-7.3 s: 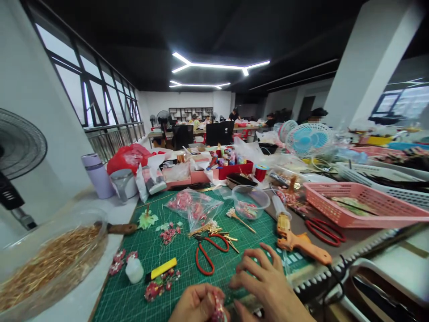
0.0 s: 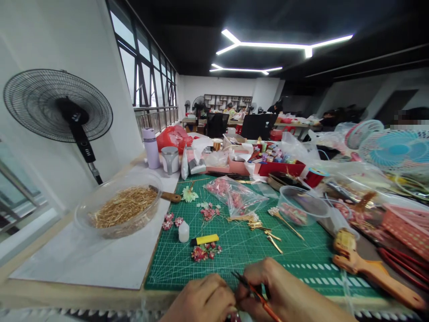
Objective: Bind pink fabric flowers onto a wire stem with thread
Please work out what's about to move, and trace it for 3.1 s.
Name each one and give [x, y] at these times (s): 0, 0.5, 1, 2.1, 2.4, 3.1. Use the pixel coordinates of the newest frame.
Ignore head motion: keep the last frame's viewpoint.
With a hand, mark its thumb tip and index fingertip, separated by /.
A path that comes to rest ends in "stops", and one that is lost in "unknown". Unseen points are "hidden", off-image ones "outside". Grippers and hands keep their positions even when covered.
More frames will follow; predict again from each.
red-handled scissors: hidden [255, 301] [236, 304] hidden hidden [151, 219]
pink fabric flower sprig: [233, 318] [233, 318] hidden hidden hidden [119, 209]
left hand: [232, 306]/[232, 307] [231, 302]/[230, 310] [228, 299]/[225, 312] [213, 294]/[218, 296] unknown

